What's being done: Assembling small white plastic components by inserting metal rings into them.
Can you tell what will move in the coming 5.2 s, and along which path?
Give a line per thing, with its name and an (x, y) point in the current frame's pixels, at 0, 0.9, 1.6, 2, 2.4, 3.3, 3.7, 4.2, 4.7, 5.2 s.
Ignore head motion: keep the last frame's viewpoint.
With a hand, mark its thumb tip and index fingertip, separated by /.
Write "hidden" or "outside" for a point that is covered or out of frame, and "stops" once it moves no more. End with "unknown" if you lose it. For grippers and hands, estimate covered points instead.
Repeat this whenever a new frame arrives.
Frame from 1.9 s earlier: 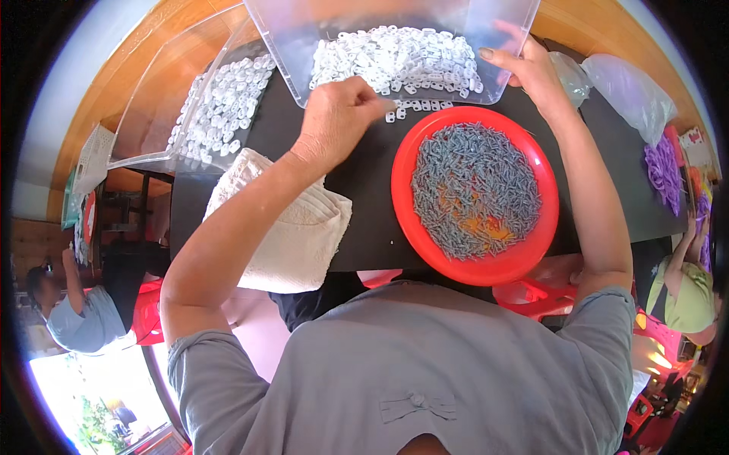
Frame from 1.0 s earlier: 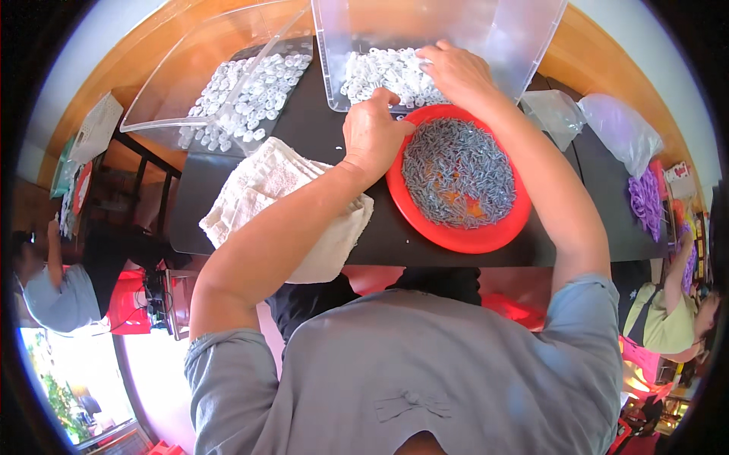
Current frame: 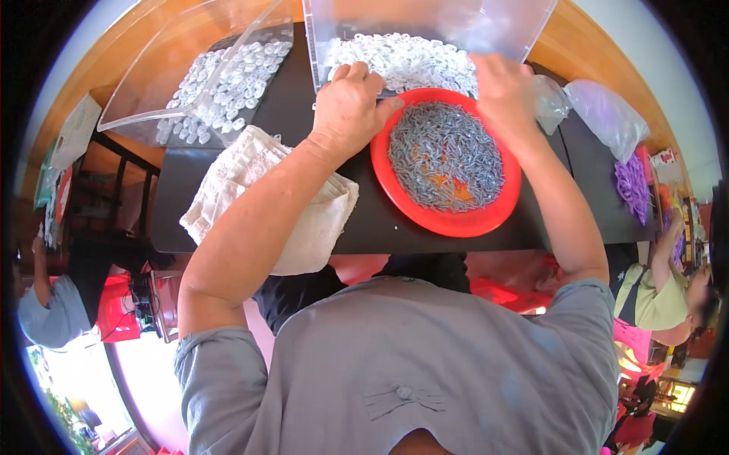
small white plastic two-hole piece: hidden hidden hidden (387, 91) (409, 101) (415, 86) (412, 89) (415, 90) hidden hidden
left hand: (395, 100)/(377, 88) (282, 132)/(277, 124) (278, 130)/(278, 121) (384, 86)/(384, 80) (402, 88)/(412, 87) (411, 89)/(410, 98) (407, 87)/(408, 99) (401, 87)/(413, 107) (411, 89)/(409, 98) (414, 107)/(413, 115)
right hand: (486, 79)/(482, 65) (494, 57)/(497, 43) (494, 73)/(502, 65) (438, 76)/(431, 65) (421, 91)/(418, 90) (428, 89)/(425, 90) (422, 95)/(421, 92) (430, 91)/(428, 88) (421, 91)/(416, 89) (430, 114)/(431, 108)

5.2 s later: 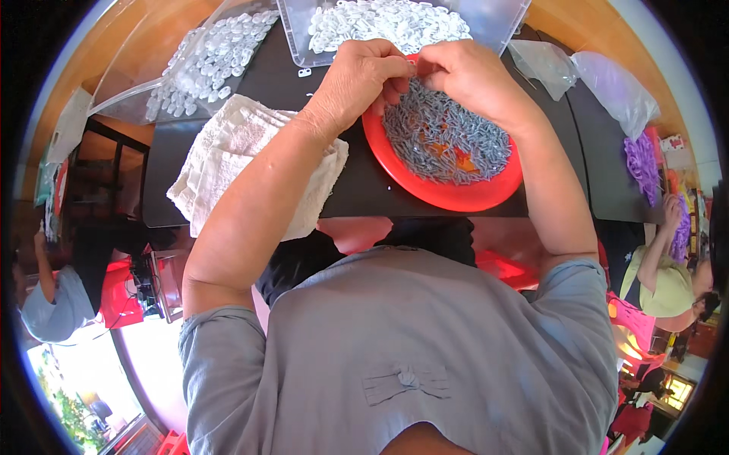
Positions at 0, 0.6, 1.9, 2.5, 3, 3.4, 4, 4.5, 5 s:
left hand: (410, 67)/(409, 75) (408, 57)/(406, 69) (424, 60)/(421, 69) (423, 56)/(420, 67) (427, 59)/(424, 69) (423, 56)/(422, 68) (424, 66)/(419, 73) (415, 55)/(416, 64) (415, 55)/(415, 63)
right hand: (429, 75)/(430, 69) (426, 86)/(427, 78) (446, 62)/(429, 55) (446, 60)/(428, 51) (444, 58)/(437, 48) (444, 56)/(436, 44) (440, 60)/(434, 50) (436, 52)/(425, 35) (446, 56)/(436, 44)

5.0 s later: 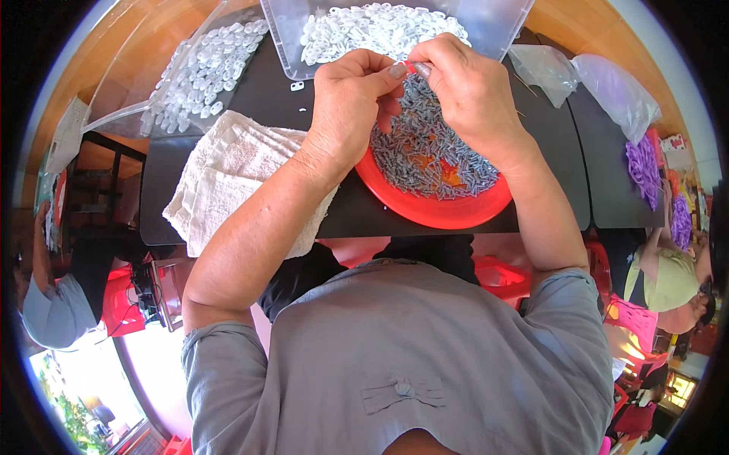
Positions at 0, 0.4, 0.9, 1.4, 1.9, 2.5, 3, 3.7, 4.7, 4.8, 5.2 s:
small white plastic two-hole piece: hidden hidden hidden hidden hidden hidden hidden hidden (401, 17) (414, 23) (428, 55)
left hand: (400, 68)/(401, 76) (401, 69)/(402, 75) (399, 72)/(398, 81) (398, 70)/(399, 79) (406, 69)/(406, 77) (401, 80)/(399, 91) (397, 73)/(394, 82) (397, 75)/(395, 85) (392, 69)/(393, 80) (391, 66)/(392, 76) (400, 67)/(401, 77)
right hand: (432, 68)/(421, 55) (432, 71)/(421, 60) (424, 70)/(414, 62) (427, 69)/(415, 62) (437, 69)/(426, 61) (424, 80)/(415, 73) (423, 71)/(410, 63) (418, 71)/(416, 66) (403, 18)/(402, 13) (413, 26)/(413, 23) (436, 57)/(426, 48)

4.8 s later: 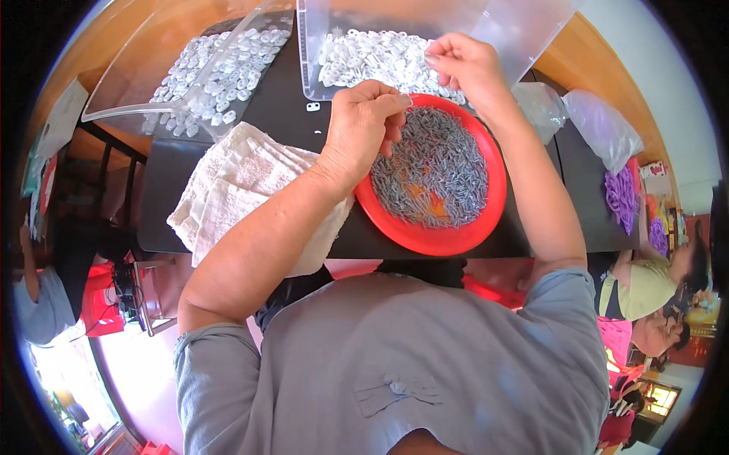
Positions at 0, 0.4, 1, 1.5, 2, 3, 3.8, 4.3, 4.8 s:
small white plastic two-hole piece: (407, 98) (418, 102) (421, 103) (421, 110) (419, 107) (421, 107) (416, 115) (419, 113) (417, 103)
small white plastic two-hole piece: (429, 58) (443, 95) hidden hidden hidden hidden hidden hidden (442, 98)
left hand: (407, 100)/(406, 109) (418, 104)/(416, 112) (419, 106)/(419, 113) (420, 114)/(419, 121) (419, 109)/(417, 117) (421, 108)/(417, 117) (416, 116)/(413, 127) (422, 115)/(419, 125) (416, 107)/(417, 118)
right hand: (429, 61)/(428, 58) (450, 98)/(442, 88) (443, 106)/(442, 99) (439, 110)/(436, 105) (439, 111)/(437, 109) (441, 112)/(441, 110) (437, 123)/(434, 117) (438, 121)/(433, 116) (448, 102)/(442, 95)

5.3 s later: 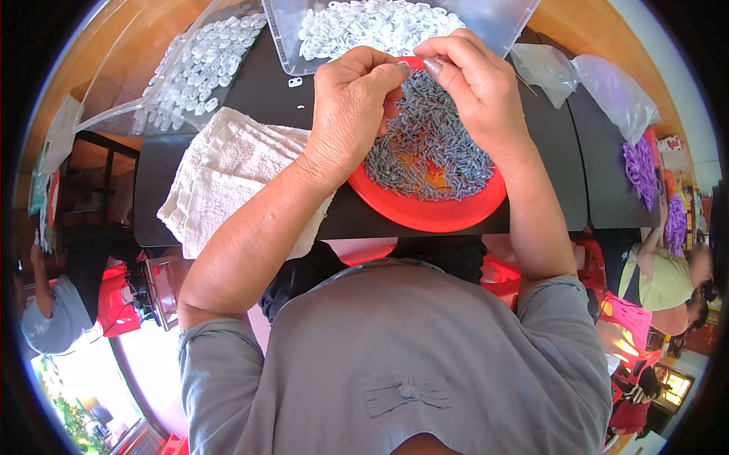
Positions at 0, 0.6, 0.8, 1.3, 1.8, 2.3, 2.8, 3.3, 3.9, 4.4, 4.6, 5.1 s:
right hand: (438, 62)/(427, 50) (425, 71)/(418, 65) (426, 69)/(422, 62) (429, 67)/(424, 60) (427, 73)/(416, 65) (434, 63)/(425, 56) (441, 62)/(424, 43) (436, 66)/(421, 45) (434, 67)/(421, 48) (439, 64)/(425, 46) (437, 64)/(423, 46) (433, 65)/(416, 51)

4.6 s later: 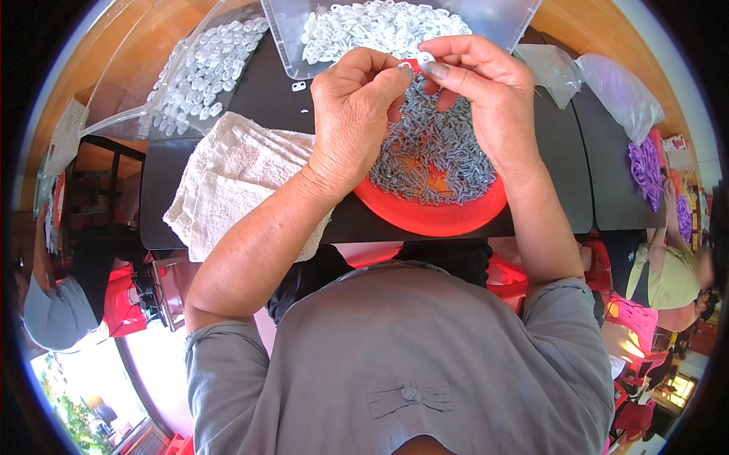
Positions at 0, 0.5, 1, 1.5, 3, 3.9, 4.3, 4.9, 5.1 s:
small white plastic two-hole piece: (404, 66) (406, 68) (422, 76) (424, 92) (423, 89) (412, 86) (138, 9) hidden hidden
small white plastic two-hole piece: (425, 60) (419, 65) (430, 70) (425, 80) (426, 85) (414, 82) (140, 6) hidden hidden
left hand: (404, 72)/(404, 79) (405, 74)/(408, 79) (433, 85)/(423, 63) (434, 101)/(430, 70) (439, 110)/(431, 75) (431, 103)/(423, 74) (150, 8)/outside (298, 84)/(285, 85) (307, 84)/(293, 84)
right hand: (438, 67)/(424, 49) (435, 69)/(418, 54) (447, 66)/(429, 71) (440, 74)/(422, 86) (444, 70)/(430, 88) (436, 73)/(427, 88) (443, 67)/(433, 81) stops

